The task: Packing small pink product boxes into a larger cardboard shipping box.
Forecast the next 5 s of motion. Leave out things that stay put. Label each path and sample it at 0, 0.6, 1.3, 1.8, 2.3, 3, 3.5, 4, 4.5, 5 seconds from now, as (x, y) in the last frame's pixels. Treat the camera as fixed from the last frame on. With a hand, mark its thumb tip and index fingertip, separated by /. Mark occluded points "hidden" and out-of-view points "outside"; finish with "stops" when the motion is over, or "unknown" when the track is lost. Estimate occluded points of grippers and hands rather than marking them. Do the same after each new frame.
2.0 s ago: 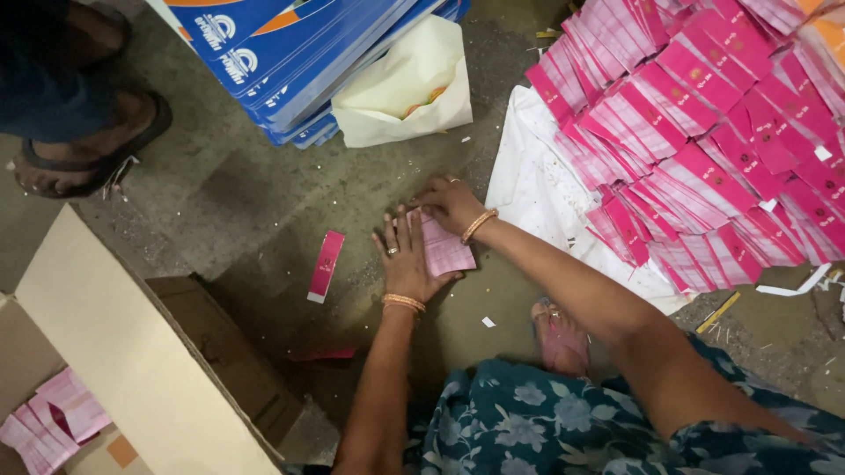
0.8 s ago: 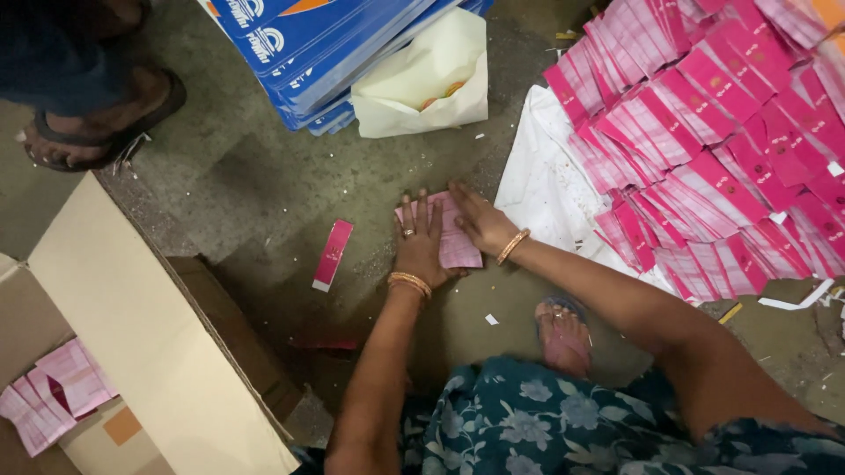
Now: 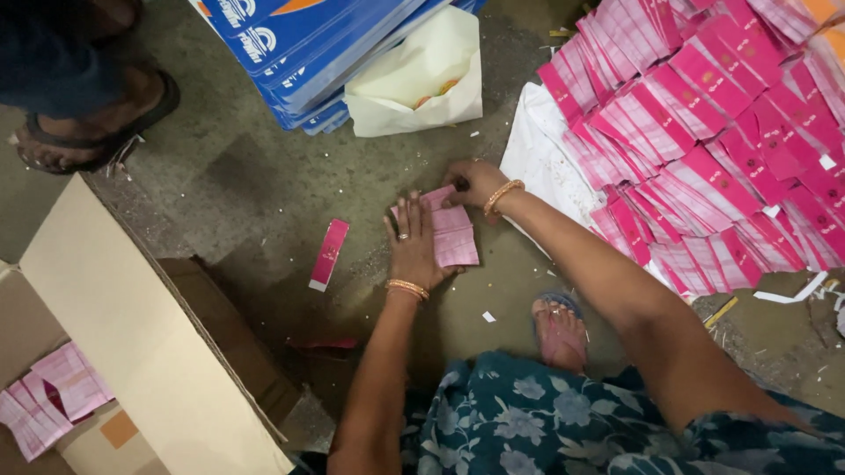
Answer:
stack of flat pink boxes: (441, 230) (439, 228) (446, 227) (447, 230) (451, 224) (451, 216) (448, 221) (447, 89) (456, 276) (524, 266)
rubber band: hidden hidden hidden hidden hidden hidden (419, 87) outside hidden hidden
left hand: (464, 270)/(422, 199) (465, 272)/(425, 198) (454, 274)/(426, 188) (448, 251)/(427, 195) (446, 256)/(428, 189) (447, 253)/(431, 179) (450, 256)/(426, 184) (402, 150)/(443, 32) outside/(477, 164) (425, 460)/(553, 247)
right hand: (447, 207)/(448, 185) (462, 233)/(465, 169) (450, 260)/(473, 202) (460, 216)/(466, 170) (427, 85)/(417, 83) (437, 97)/(431, 86) (419, 73)/(418, 59) outside (627, 125)/(646, 72) (640, 150)/(627, 143)

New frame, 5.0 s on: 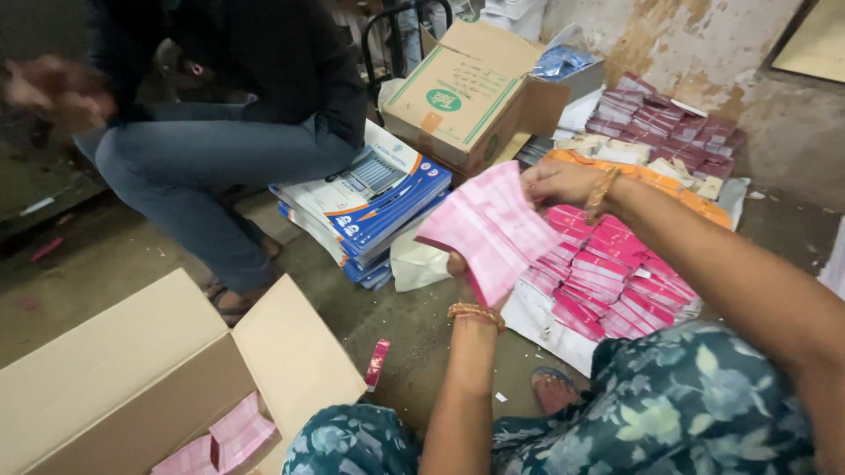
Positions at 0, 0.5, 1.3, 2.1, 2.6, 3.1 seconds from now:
stack of flat pink boxes: (490, 230) (507, 248) (516, 248) (487, 241) (473, 227) (529, 230)
left hand: (458, 262)/(492, 209) (483, 276)/(498, 248) (525, 277)/(513, 241) (483, 237)/(501, 235) (507, 242)/(431, 226) (547, 268)/(503, 215)
right hand: (521, 195)/(520, 198) (548, 175)/(533, 179) (541, 271)/(535, 274) (526, 247)/(516, 247) (527, 224)/(507, 187) (511, 228)/(522, 187)

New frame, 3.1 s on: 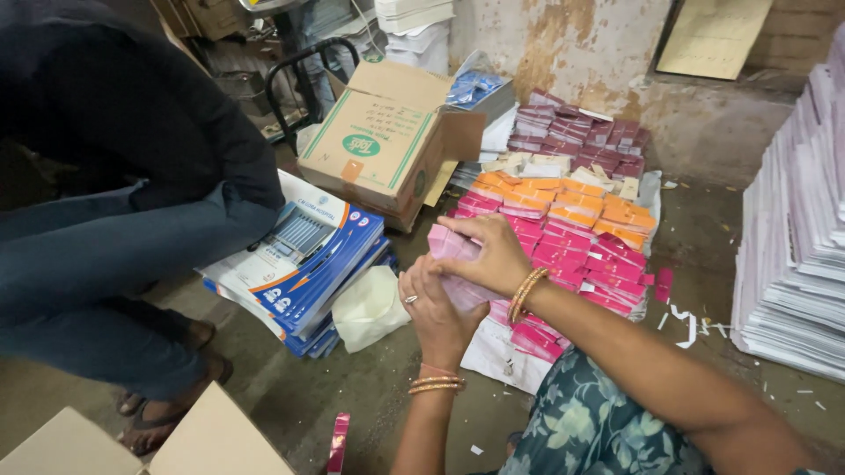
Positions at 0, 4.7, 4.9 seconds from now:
stack of flat pink boxes: (458, 267) outside outside
left hand: (484, 299)/(428, 256) outside outside

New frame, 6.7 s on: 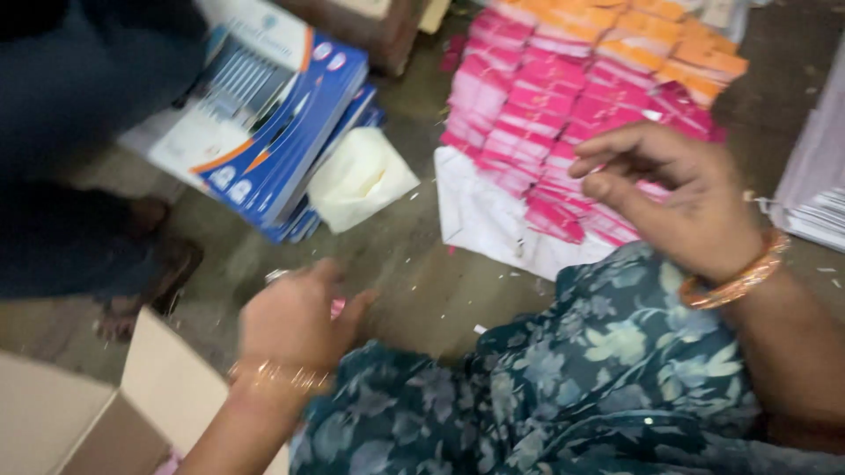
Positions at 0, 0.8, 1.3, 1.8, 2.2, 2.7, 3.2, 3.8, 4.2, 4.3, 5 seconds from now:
stack of flat pink boxes: hidden hidden hidden hidden (502, 161) (493, 162) (426, 234) (420, 282) stops
left hand: (369, 297)/(335, 284) (484, 168)/(491, 182) (481, 149)/(504, 180) (507, 134)/(491, 185) (517, 145)/(489, 187) (502, 148)/(504, 175) (437, 257)/(405, 239) (437, 305)/(390, 268) (444, 303)/(395, 267) (447, 298)/(397, 264) (439, 304)/(410, 264)
right hand: (593, 190)/(583, 161) (707, 212)/(706, 169) (708, 217)/(709, 171) (705, 231)/(700, 191) (719, 232)/(709, 198) (713, 236)/(702, 202) (572, 222)/(551, 214) (442, 310)/(423, 269) (439, 315)/(421, 275) (437, 302)/(429, 260) (429, 292)/(425, 254)

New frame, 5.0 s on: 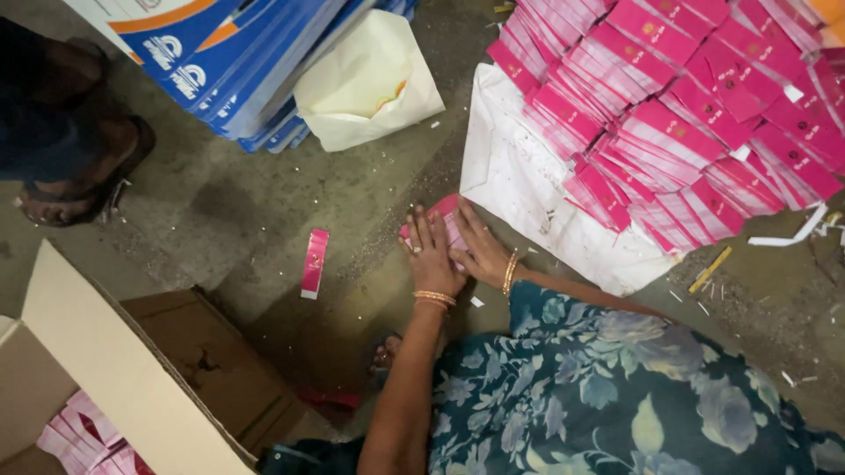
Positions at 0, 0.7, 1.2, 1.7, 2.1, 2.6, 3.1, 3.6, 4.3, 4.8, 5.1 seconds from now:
stack of flat pink boxes: (442, 231) (462, 258) (456, 256) (456, 250) (456, 249) (454, 246) (421, 233) (455, 220) (450, 227) (450, 229) (448, 234)
single flat pink box: hidden (418, 229) hidden hidden hidden hidden (456, 276) (477, 267) hidden hidden hidden
left hand: (460, 263)/(434, 213) (477, 277)/(448, 239) (481, 277)/(418, 227) (480, 278)/(430, 223) (484, 268)/(427, 225) (474, 268)/(431, 229) (440, 239)/(409, 227) (474, 244)/(433, 215) (456, 235)/(424, 214) (447, 231)/(419, 217) (452, 233)/(416, 218)
right hand: (452, 253)/(456, 207) (441, 219)/(434, 211) (449, 235)/(446, 222) (469, 241)/(479, 202) (502, 262)/(508, 225) (509, 260)/(504, 232) (476, 261)/(469, 256) (502, 265)/(491, 261) (481, 246)/(474, 226) (470, 252)/(460, 214) (470, 262)/(446, 207)

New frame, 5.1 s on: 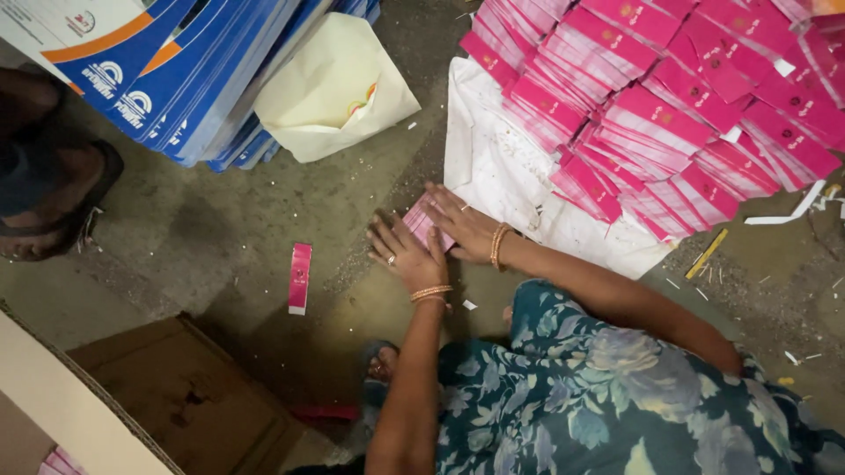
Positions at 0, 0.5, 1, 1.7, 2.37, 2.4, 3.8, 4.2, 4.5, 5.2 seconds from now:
small bunch of flat pink boxes: hidden hidden hidden hidden hidden hidden (479, 262) (478, 268) (478, 276) (485, 280)
left hand: (430, 224)/(391, 211) (461, 247)/(402, 205) (454, 246)/(405, 205) stops
right hand: (452, 252)/(422, 198) (449, 253)/(422, 197) (471, 211)/(444, 178) (552, 126)/(560, 103) (558, 124)/(566, 100) (557, 123)/(565, 101) (507, 265)/(490, 245) (505, 281)/(488, 254) (506, 290)/(496, 264) (505, 279)/(492, 261)

